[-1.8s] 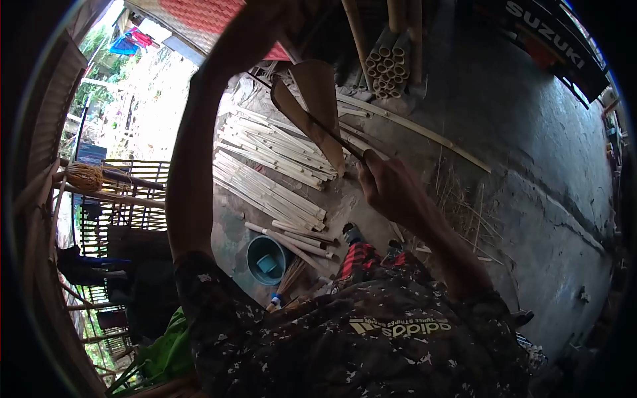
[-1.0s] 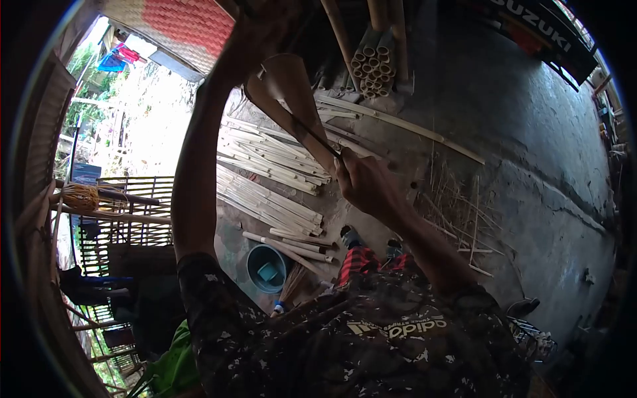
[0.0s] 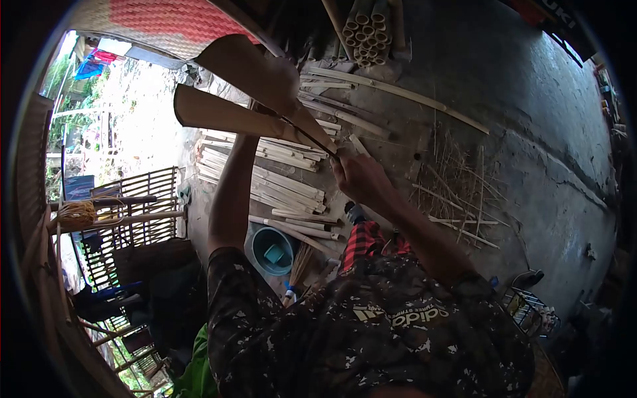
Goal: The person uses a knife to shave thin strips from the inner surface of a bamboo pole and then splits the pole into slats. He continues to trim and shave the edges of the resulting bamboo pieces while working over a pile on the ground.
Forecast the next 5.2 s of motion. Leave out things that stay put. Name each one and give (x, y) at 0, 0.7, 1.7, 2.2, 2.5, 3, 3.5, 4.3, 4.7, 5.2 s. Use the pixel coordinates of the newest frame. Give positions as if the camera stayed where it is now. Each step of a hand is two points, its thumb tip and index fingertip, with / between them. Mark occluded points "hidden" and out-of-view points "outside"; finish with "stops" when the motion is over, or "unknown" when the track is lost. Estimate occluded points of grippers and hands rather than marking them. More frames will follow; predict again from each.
machete with dark handle: (314, 141) (300, 133) (288, 124) (304, 118) (310, 128) (301, 124) (306, 123) (295, 123) (304, 135) (307, 140)
long split bamboo slat: (249, 120) (222, 87) (223, 90) (251, 102) (267, 104) (262, 87) (261, 87) (263, 91) (274, 102) (277, 109)
long split bamboo slat: (271, 88) (242, 68) (235, 67) (260, 78) (264, 91) (250, 85) (255, 77) (246, 88) (252, 99) (255, 109)
left hand: (282, 84)/(282, 72) (241, 87)/(241, 74) (242, 72)/(250, 58) (302, 76)/(307, 67) (296, 89)/(298, 81) (263, 90)/(263, 89) (264, 89)/(276, 91) (252, 92)/(255, 90) (245, 98)/(250, 90) (246, 100)/(247, 95)
right hand: (335, 164)/(343, 164) (302, 149)/(315, 143) (291, 142)/(306, 153) (312, 132)/(320, 147) (314, 137)/(321, 150) (302, 147)/(312, 156) (307, 154)/(312, 156) (308, 154)/(312, 157) (316, 161)/(319, 165) (316, 164)/(319, 168)

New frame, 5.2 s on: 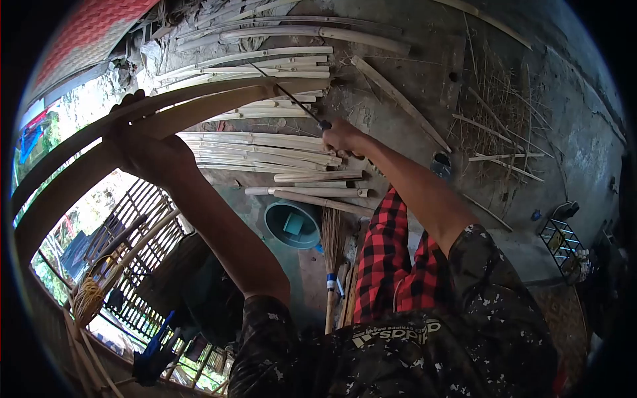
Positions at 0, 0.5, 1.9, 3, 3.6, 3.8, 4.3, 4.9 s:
machete with dark handle: (294, 99) (295, 98) (314, 90) (312, 107) (313, 97) (313, 99) (313, 101) (323, 103)
long split bamboo slat: (179, 117) (186, 117) (225, 87) (299, 94) stops
long split bamboo slat: (169, 99) (176, 104) (229, 72) (325, 139) stops
flat wooden stick: (402, 100) (402, 100) (402, 100) (402, 100) (402, 100) (402, 100) (347, 47) (345, 67)
left hand: (115, 124)/(118, 107) (104, 137)/(112, 118) (135, 148)/(134, 133) (324, 129)/(326, 127) (324, 114)/(325, 111) (323, 119)/(326, 117) (323, 119)/(323, 119) (330, 116)/(330, 118)
right hand: (325, 139)/(331, 143) (319, 132)/(323, 136) (326, 118)/(329, 120) (415, 92)/(417, 85) (421, 113)/(426, 105) (428, 119)/(432, 112) (375, 72)/(379, 52) (369, 85)/(373, 70)

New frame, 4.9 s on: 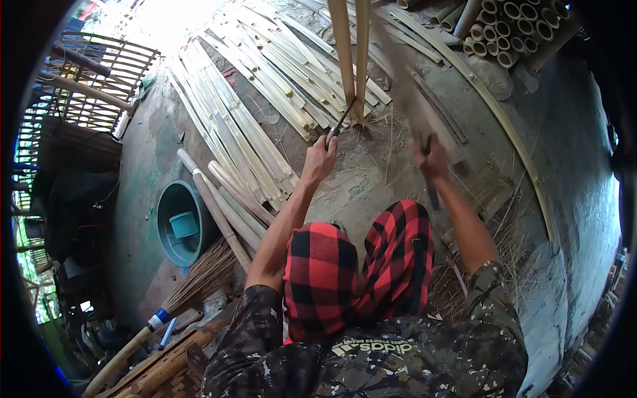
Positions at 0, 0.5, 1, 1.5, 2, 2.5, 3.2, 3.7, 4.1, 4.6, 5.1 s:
machete with dark handle: (342, 118) (349, 118) (345, 123) (346, 124) (347, 128) (346, 129) (348, 133) (358, 142) (362, 147) (403, 164) (413, 166)
long split bamboo slat: (342, 40) (342, 40) (342, 40) (342, 40) (342, 40) (342, 40) (342, 40) (342, 40) (342, 40) (380, 29) (383, 33)
long split bamboo slat: (362, 42) (362, 42) (362, 42) (362, 42) (362, 42) (362, 42) (362, 42) (362, 42) (362, 42) (452, 80) (477, 103)
flat wooden stick: (410, 99) (413, 122) (400, 141) (399, 139) (400, 142) (400, 139) (415, 133) (431, 169) stops
left hand: (336, 138)/(331, 144) (343, 136)/(337, 144) (341, 137)/(335, 144) (342, 138)/(337, 145) (345, 140)/(338, 149) (344, 141)/(338, 149) (350, 145)/(343, 151) (366, 158)/(359, 164) (334, 107)/(316, 94) (397, 47)/(405, 50) (399, 39)/(406, 46)
right hand: (411, 144)/(425, 137) (415, 156)/(426, 150) (407, 167)/(421, 162) (407, 169)/(421, 166) (406, 167)/(420, 167) (407, 167)/(423, 165) (425, 188)/(440, 183) (366, 154)/(378, 156) (362, 162)/(368, 166) (391, 186)/(398, 191) (401, 185)/(406, 196)

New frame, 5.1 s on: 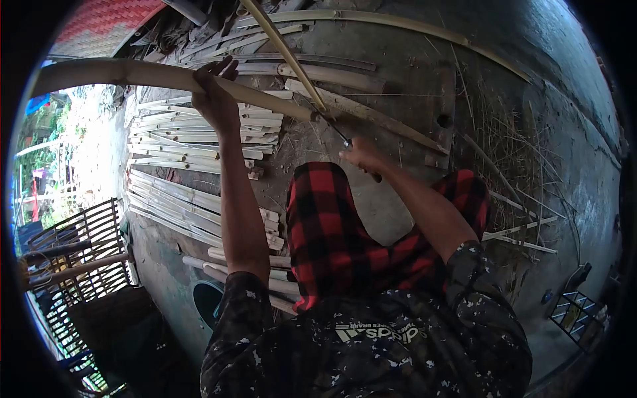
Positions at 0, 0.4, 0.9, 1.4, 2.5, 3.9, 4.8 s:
machete with dark handle: (335, 130) (330, 130) (350, 141) (348, 141) (343, 139) (390, 107) (418, 108)
long split bamboo slat: (184, 80) (179, 80) (133, 135) (156, 146) (205, 118) (194, 119) (194, 119)
long split bamboo slat: (280, 45) (273, 44) (253, 30) (244, 44) (244, 44) (244, 44) (213, 66)
left hand: (195, 71)/(216, 63) (200, 69)/(217, 65) (148, 121)/(167, 110) (169, 140)/(176, 140) (277, 139)/(267, 153) (310, 93)/(307, 95) (280, 137)/(289, 143)
right hand: (340, 154)/(353, 159) (345, 160)/(355, 157) (362, 168)/(370, 162) (364, 170)/(371, 171) (359, 173)/(369, 167) (398, 175)/(410, 175) (414, 166)/(424, 166)

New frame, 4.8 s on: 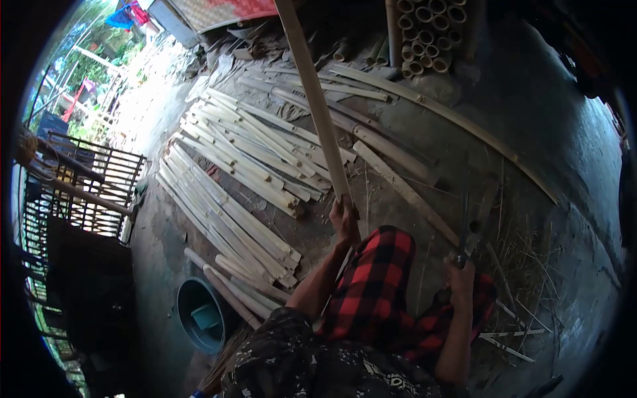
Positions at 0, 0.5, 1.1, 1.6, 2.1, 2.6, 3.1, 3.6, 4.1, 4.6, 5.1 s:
machete with dark handle: (465, 214) (451, 215) (445, 205) (491, 212) (497, 246) (482, 248) (472, 231) (479, 262) (479, 286) (515, 347) hidden
long split bamboo slat: (317, 104) (244, 142) (253, 158) (247, 156) stops
thick hollow bamboo pole: (360, 131) (360, 131) (360, 131) (360, 131) (360, 131) (360, 131) (360, 131) (360, 131) (364, 121) outside hidden
left hand: (345, 195)/(350, 202) (288, 187)/(298, 193) (295, 189)/(292, 192) (337, 241)/(336, 241) (341, 233)/(343, 234) (344, 238)/(347, 237) (372, 214)/(370, 212) (421, 173)/(432, 159) (430, 156)/(444, 137) unknown
right hand: (446, 259)/(453, 262) (434, 248)/(442, 251) (431, 247)/(439, 251) (489, 243)/(488, 254) (488, 279)/(497, 278) (466, 292)/(476, 287) (452, 253)/(461, 243) (462, 292)/(476, 288) (460, 308)/(469, 307) outside unknown

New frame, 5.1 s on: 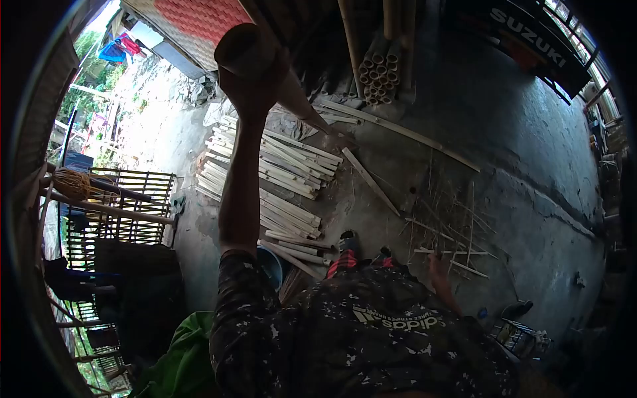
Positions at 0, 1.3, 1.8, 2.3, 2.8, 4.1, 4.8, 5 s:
machete with dark handle: (435, 231) (409, 188) (356, 192) (335, 174) (330, 171) (391, 155) (317, 177) (323, 197)
thick hollow bamboo pole: (279, 85) (254, 125) (237, 156) (228, 152) (225, 148) (288, 135) (320, 161) (324, 167)
left hand: (287, 51)/(257, 41) (226, 87)/(213, 81) (180, 130)/(180, 109) (165, 122)/(172, 98) (161, 129)/(177, 90) (293, 113)/(266, 101) (332, 193)/(317, 172) (331, 206)/(319, 187)
right hand: (431, 255)/(433, 260) (413, 227)/(418, 232) (364, 216)/(371, 220) (351, 200)/(357, 199) (347, 199)/(356, 198) (405, 198)/(414, 202) (380, 271)/(386, 255) (380, 280)/(386, 266)

